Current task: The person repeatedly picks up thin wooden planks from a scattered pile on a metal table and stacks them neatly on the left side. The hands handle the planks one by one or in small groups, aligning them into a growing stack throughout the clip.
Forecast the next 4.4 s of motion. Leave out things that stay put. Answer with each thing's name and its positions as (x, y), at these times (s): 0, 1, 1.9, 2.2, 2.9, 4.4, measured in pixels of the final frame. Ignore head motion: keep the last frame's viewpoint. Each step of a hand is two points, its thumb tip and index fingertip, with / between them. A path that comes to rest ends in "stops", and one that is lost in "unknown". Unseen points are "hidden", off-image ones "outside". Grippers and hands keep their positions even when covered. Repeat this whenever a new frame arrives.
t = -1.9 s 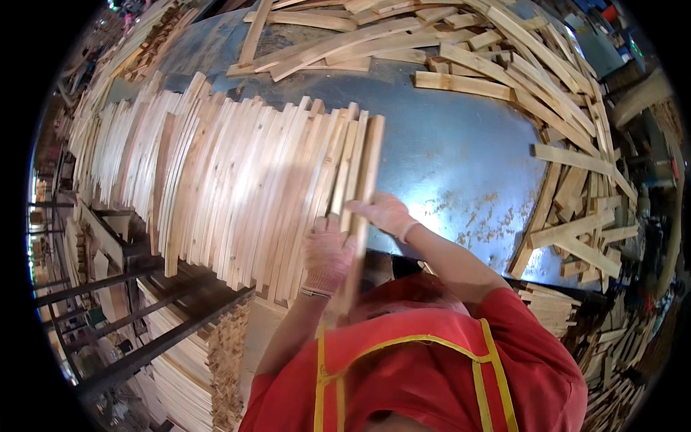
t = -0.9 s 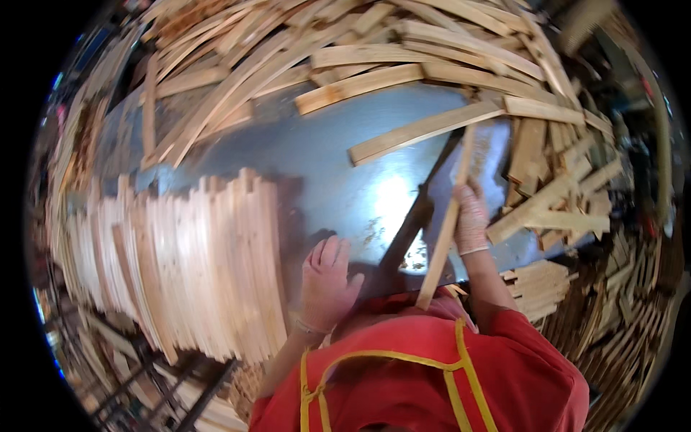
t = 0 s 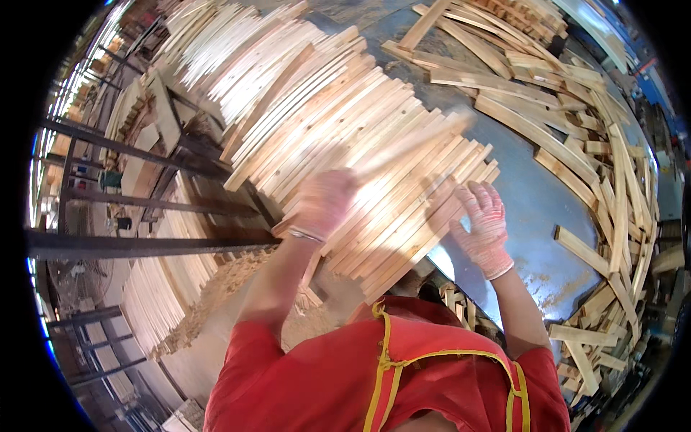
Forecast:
tan wooden plank: (373, 167) (313, 155) stops
flat light wooden plank: (585, 252) (536, 258) (447, 244) (437, 236) hidden hidden
light wooden plank: hidden (595, 188) (462, 245) (453, 234) hidden hidden
bundle of aligned wooden planks: hidden (407, 206) (407, 206) (418, 217) (460, 234) (417, 211)
left hand: (356, 186)/(341, 187) (478, 289)/(488, 255) (393, 289)/(382, 277) (320, 242)/(321, 238) (456, 220)/(425, 203) (434, 262)/(440, 236)
right hand: (459, 224)/(459, 192) (544, 220)/(553, 200) (456, 251)/(460, 240) (472, 234)/(482, 224) (491, 224)/(496, 215) (465, 248)/(462, 235)

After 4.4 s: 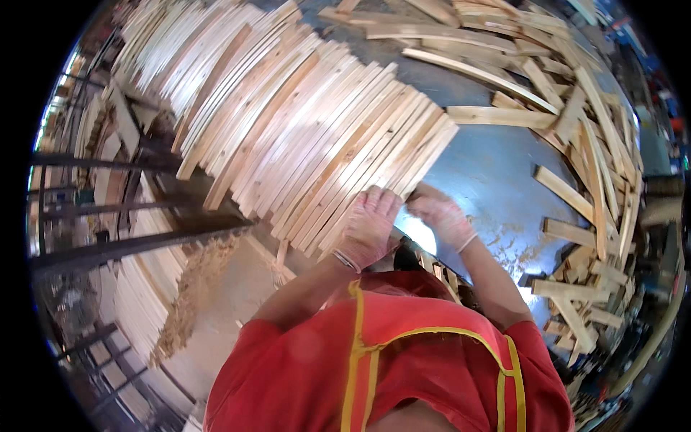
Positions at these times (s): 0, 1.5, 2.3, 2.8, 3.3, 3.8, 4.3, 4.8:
thin wooden plank: hidden hidden hidden (542, 243) (574, 248) stops
brownish wooden plank: hidden hidden hidden hidden (575, 235) (565, 236) (524, 234) (445, 209)
long light wooden plank: hidden hidden (589, 175) (589, 175) (589, 175) (589, 175) (552, 133) (455, 213)
left hand: (389, 219)/(393, 191) (313, 181)/(315, 156) (327, 198)/(315, 160) (380, 231)/(387, 200) (392, 240)/(401, 207) (411, 244)/(420, 213) (463, 250)/(473, 226) (407, 259)/(404, 245)
right hand: (423, 202)/(420, 189) (406, 198)/(424, 184) (484, 183)/(491, 176) (538, 217)/(541, 203) (438, 218)/(443, 202) (528, 235)/(527, 227) (536, 190)/(553, 174) (419, 252)/(430, 231)

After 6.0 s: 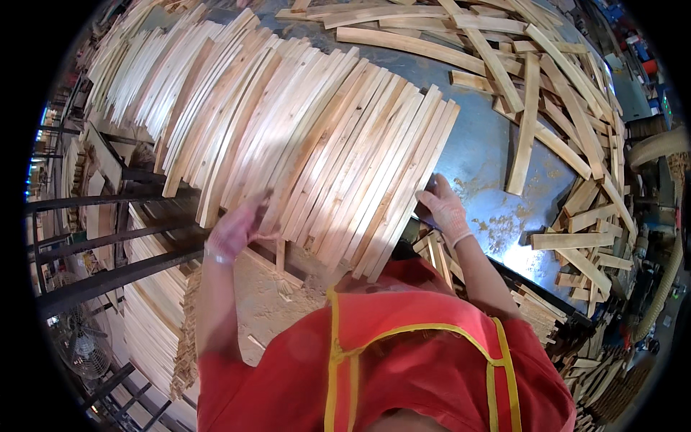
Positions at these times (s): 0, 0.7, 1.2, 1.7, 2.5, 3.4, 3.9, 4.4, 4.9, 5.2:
tan wooden plank: (232, 135) (232, 135) (232, 135) (232, 135) (282, 122) (186, 83) (259, 116) (249, 114) stops
bundle of aligned wooden planks: (362, 173) (385, 164) (376, 179) (371, 174) (361, 168) (350, 163) (360, 163) (357, 164) stops
wide tan wooden plank: (315, 143) (326, 141) (357, 96) (338, 129) (316, 140) stops
left hand: (271, 206)/(274, 194) (353, 194)/(340, 180) (362, 126)/(343, 120) (339, 144)/(322, 126) (283, 167)/(267, 167) (183, 118)/(165, 102) (243, 158)/(230, 154) (215, 144)/(207, 139) stops
right hand: (417, 195)/(423, 181) (400, 69)/(404, 56) (447, 160)/(461, 146) (391, 194)/(429, 172) (391, 210)/(420, 179) (404, 205)/(429, 184) (396, 207)/(429, 186) (397, 204)/(425, 181) stops

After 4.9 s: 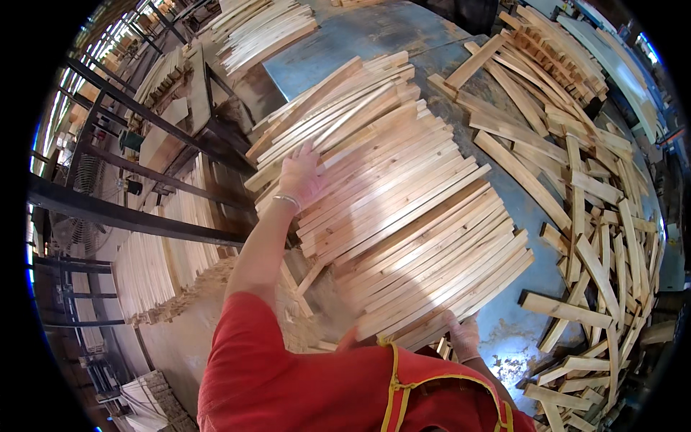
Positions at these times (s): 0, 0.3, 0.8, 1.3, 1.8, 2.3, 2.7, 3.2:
bundle of aligned wooden planks: (434, 268) (433, 270) (428, 268) (421, 257) (386, 191) (355, 161) (343, 146) (343, 146)
smooth pale wooden plank: (343, 124) (342, 132) (340, 111) (334, 110) (307, 68) (298, 60) stops
golden wooden plank: hidden hidden hidden hidden hidden hidden (549, 226) (436, 199)
flat tan wooden plank: hidden hidden hidden hidden hidden hidden (540, 268) (520, 274)
left hand: (328, 174)/(318, 155) (324, 173)/(315, 156) (318, 154)/(308, 136) (305, 151)/(297, 129) (280, 103)/(279, 85) (268, 78)/(260, 70) (363, 163)/(368, 129) (404, 216)/(409, 191)
right hand: (446, 314)/(475, 303) (444, 315)/(474, 303) (437, 315)/(452, 312) (455, 299)/(457, 293) (414, 219)/(416, 224) (372, 174)/(380, 172) (489, 216)/(490, 201) (540, 253)/(538, 258)

